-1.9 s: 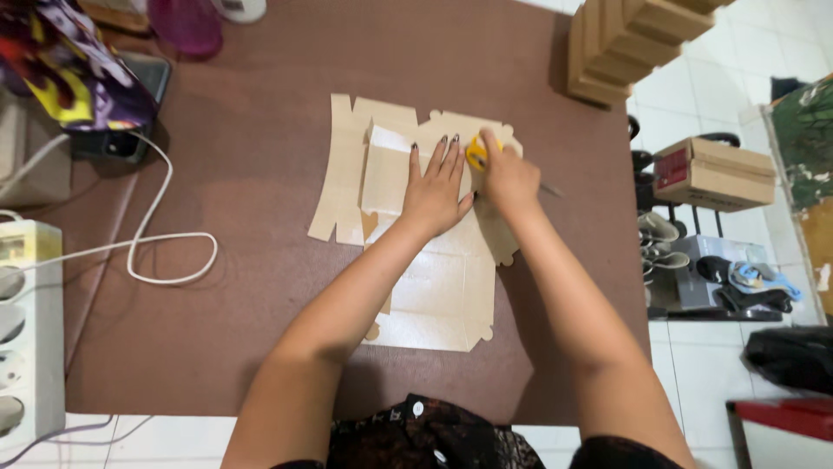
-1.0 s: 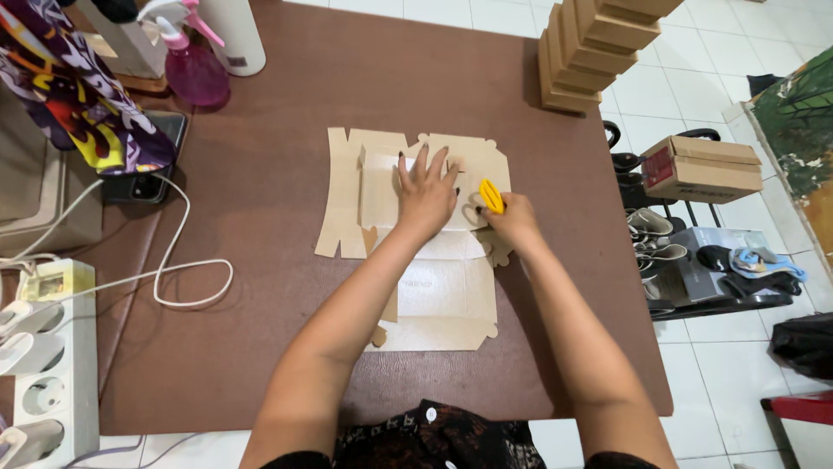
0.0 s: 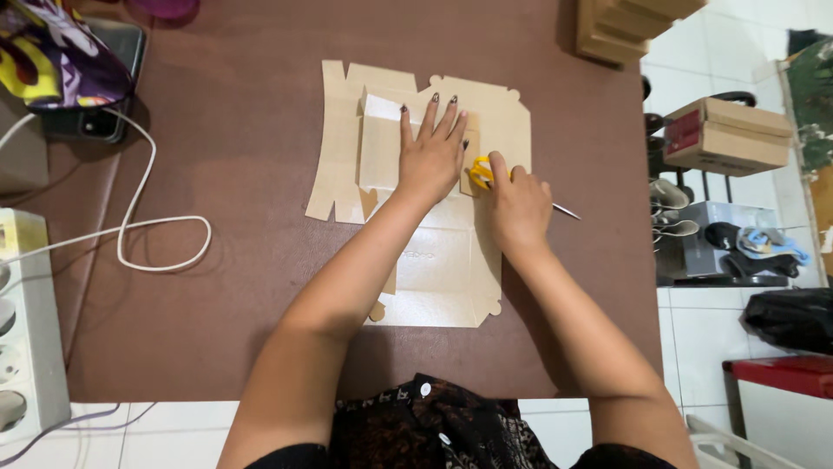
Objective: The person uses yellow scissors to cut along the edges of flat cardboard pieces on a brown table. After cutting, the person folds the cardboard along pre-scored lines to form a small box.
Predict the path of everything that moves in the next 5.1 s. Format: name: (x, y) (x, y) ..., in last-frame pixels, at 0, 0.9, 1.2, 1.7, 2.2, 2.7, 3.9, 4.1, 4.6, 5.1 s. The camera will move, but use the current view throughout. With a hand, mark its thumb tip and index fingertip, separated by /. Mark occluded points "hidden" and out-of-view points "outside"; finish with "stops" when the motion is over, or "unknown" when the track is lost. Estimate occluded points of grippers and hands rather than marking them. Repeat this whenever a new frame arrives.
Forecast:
yellow-handled scissors: (484, 173) (481, 125) (479, 128) (476, 130) (476, 153) (478, 150) (475, 165) (476, 148) (479, 192) (518, 182)
brown cardboard box blank with folded flaps: (429, 215) (432, 209) (429, 209) (426, 210) (425, 208) (426, 208) (424, 213) (424, 209) (424, 214) (435, 183)
left hand: (460, 145)/(462, 112) (459, 148)/(461, 109) (457, 144)/(460, 108) (455, 145)/(457, 109) (455, 146)/(457, 109) (455, 146)/(458, 111) (454, 145)/(456, 109) (454, 147)/(455, 111) (457, 151)/(458, 108) (483, 139)/(497, 104)
right hand: (491, 187)/(493, 156) (483, 132)/(489, 103) (483, 140)/(490, 111) (489, 143)/(486, 113) (490, 168)/(486, 137) (485, 163)/(488, 132) (489, 176)/(483, 148) (479, 165)/(484, 138) (491, 200)/(488, 169) (503, 188)/(507, 186)

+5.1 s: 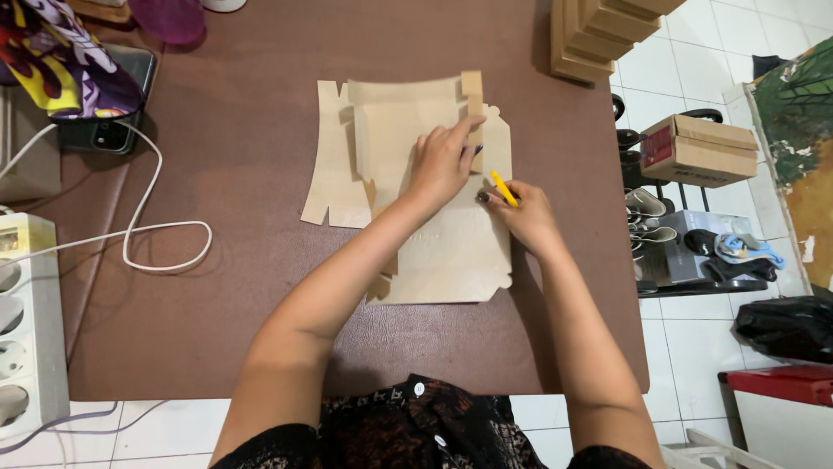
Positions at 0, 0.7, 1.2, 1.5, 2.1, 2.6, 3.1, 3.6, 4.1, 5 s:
yellow-handled scissors: (505, 191) (472, 197) (485, 167) (475, 157) (472, 167) (477, 165) (478, 152) (483, 152) (475, 177) (534, 174)
brown cardboard box blank with folded flaps: (427, 193) (422, 176) (422, 174) (420, 175) (419, 163) (422, 166) (420, 170) (422, 170) (419, 172) (446, 116)
left hand: (469, 151)/(481, 119) (456, 160)/(452, 117) (455, 169)/(463, 141) (449, 175)/(459, 141) (442, 169)/(458, 130) (445, 174)/(460, 137) (445, 173)/(461, 139) (443, 176)/(459, 142) (445, 173)/(459, 139) (480, 142)/(477, 88)
right hand: (491, 197)/(495, 196) (475, 210)/(468, 181) (488, 180)/(497, 151) (476, 163)/(485, 139) (475, 180)/(482, 148) (474, 178)/(485, 153) (476, 165)/(491, 140) (476, 166)/(490, 141) (475, 188)/(486, 158) (507, 183)/(512, 178)

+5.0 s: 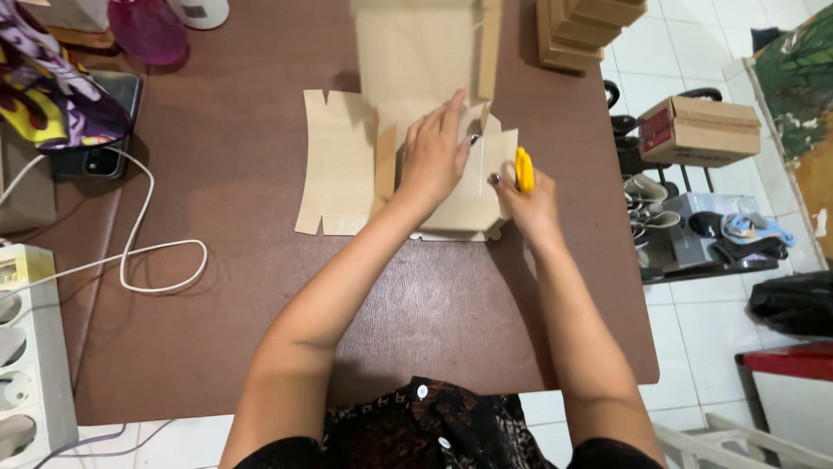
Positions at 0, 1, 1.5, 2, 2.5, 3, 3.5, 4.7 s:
yellow-handled scissors: (525, 172) (465, 211) (503, 173) (476, 150) (474, 140) (472, 154) (470, 173) (474, 140)
left hand: (468, 143)/(462, 89) (453, 152)/(484, 111) (457, 159)/(463, 129) stops
right hand: (498, 182)/(503, 177) (463, 222)/(457, 187) (507, 183)/(516, 153) (488, 161)/(486, 129) (478, 152)/(483, 122) (475, 168)/(481, 141) (477, 187)/(480, 159) (481, 148)/(484, 122)

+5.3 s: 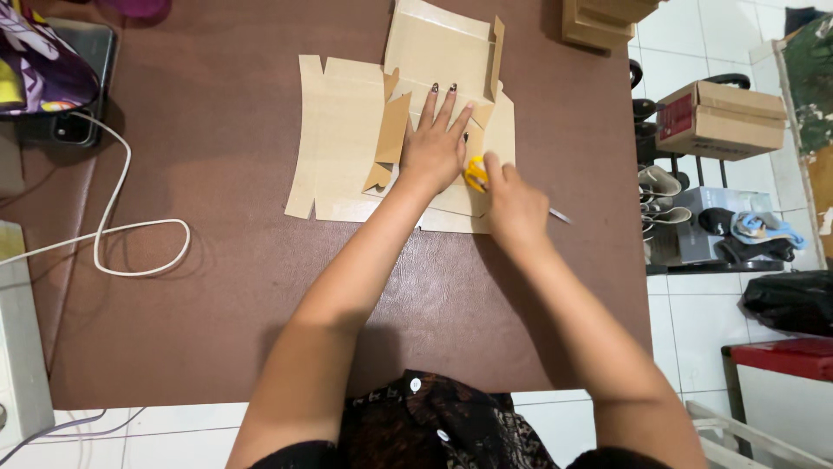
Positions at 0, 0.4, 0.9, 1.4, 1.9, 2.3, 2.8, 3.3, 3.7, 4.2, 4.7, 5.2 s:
yellow-handled scissors: (478, 173) (479, 171) (548, 197) (509, 222) (517, 189) (499, 158) (498, 168) (496, 182) (496, 176) (496, 189) (573, 155) (571, 164)
brown cardboard box blank with folded flaps: (436, 102) (435, 98) (445, 112) (459, 102) (461, 100) (462, 101) (458, 102) (459, 98) (461, 92) (462, 92) (473, 88) (473, 94)
left hand: (460, 141)/(468, 102) (460, 137)/(468, 99) (476, 221)/(482, 155) (480, 174)/(489, 144) (476, 186)/(484, 141) (474, 187)/(481, 139) (474, 181)/(481, 133) (474, 182)/(482, 133) (473, 181)/(481, 132) (473, 180)/(482, 132) (479, 157)/(477, 111) (488, 141)/(480, 111)
right hand: (492, 182)/(490, 151) (497, 180)/(494, 148) (549, 206)/(549, 183) (509, 225)/(504, 187) (522, 200)/(531, 172) (501, 174)/(509, 146) (504, 181)/(511, 151) (508, 192)/(507, 163) (505, 189)/(508, 161) (510, 205)/(506, 178) (566, 162)/(593, 136) (555, 162)/(578, 139)

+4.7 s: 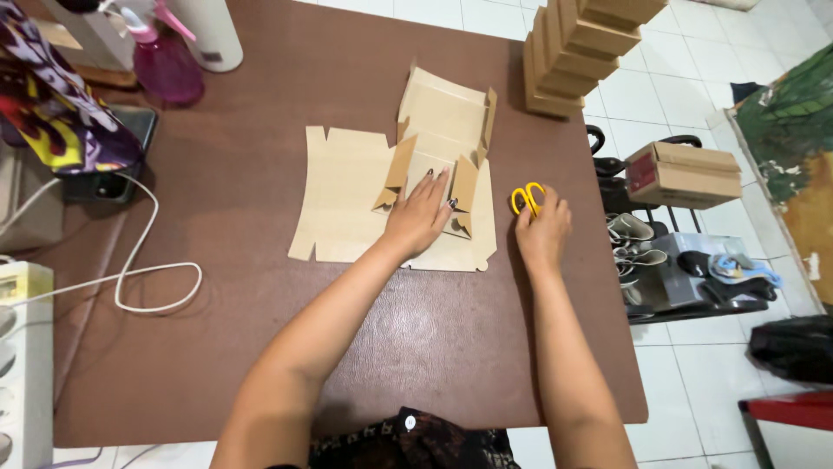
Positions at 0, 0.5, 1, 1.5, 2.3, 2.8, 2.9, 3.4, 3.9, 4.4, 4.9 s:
yellow-handled scissors: (528, 201) (531, 207) hidden hidden (548, 242) stops
brown cardboard box blank with folded flaps: (437, 151) (437, 156) (458, 120) (416, 102) (416, 112) (412, 110) (413, 110) (411, 113) (409, 111) (411, 113) (444, 173)
left hand: (447, 207)/(442, 169) (453, 193)/(445, 169) (483, 151)/(478, 144) (449, 153)/(448, 133) (450, 141)/(449, 133) (450, 143)/(451, 140) (449, 142)/(452, 139) (446, 145)/(450, 139) (447, 145)/(450, 142) (443, 142)/(447, 139) (437, 194)/(438, 197)
right hand: (526, 208)/(544, 184) (514, 208)/(530, 187) (505, 189)/(505, 173) (482, 166)/(482, 154) (473, 146)/(482, 147) (469, 145)/(480, 146) (467, 146)/(479, 146) (468, 145)/(473, 140) (465, 148)/(476, 141) (470, 160)/(457, 143) (477, 171)/(449, 140)

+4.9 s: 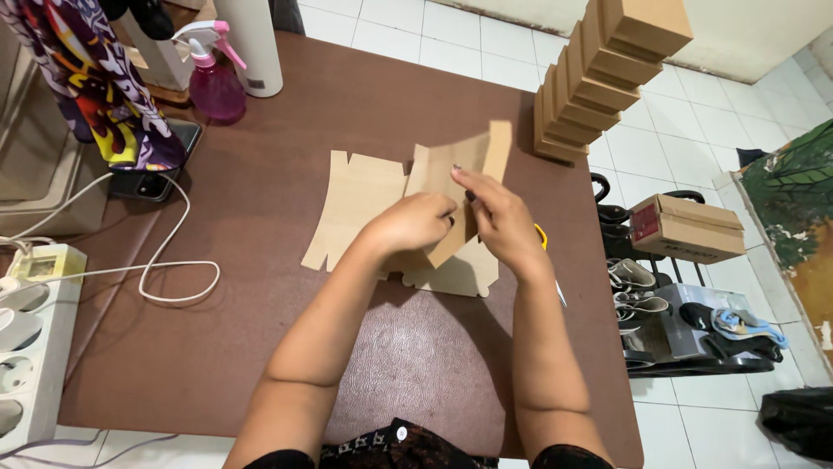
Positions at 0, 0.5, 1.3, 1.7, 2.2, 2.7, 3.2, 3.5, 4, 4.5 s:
brown cardboard box blank with folded flaps: (450, 202) (441, 204) (411, 197) (418, 197) (464, 206) (458, 214) (456, 225) (456, 224) (466, 212) (456, 192)
left hand: (443, 221)/(444, 225) (442, 195)/(446, 197) (443, 193)/(440, 199) (443, 194)/(448, 188) (493, 244)/(494, 240) (476, 184)/(472, 174) (468, 175)/(474, 172) (482, 184)/(487, 175) (489, 195)/(492, 183) (487, 194)/(488, 180)
right hand: (479, 201)/(456, 172) (473, 201)/(484, 180) (465, 196)/(457, 193) (464, 205)/(456, 196) (495, 199)/(518, 163) (501, 194)/(519, 163) (507, 192)/(508, 182) (517, 183)/(519, 183) (518, 188)/(520, 183) (512, 190)/(512, 184)

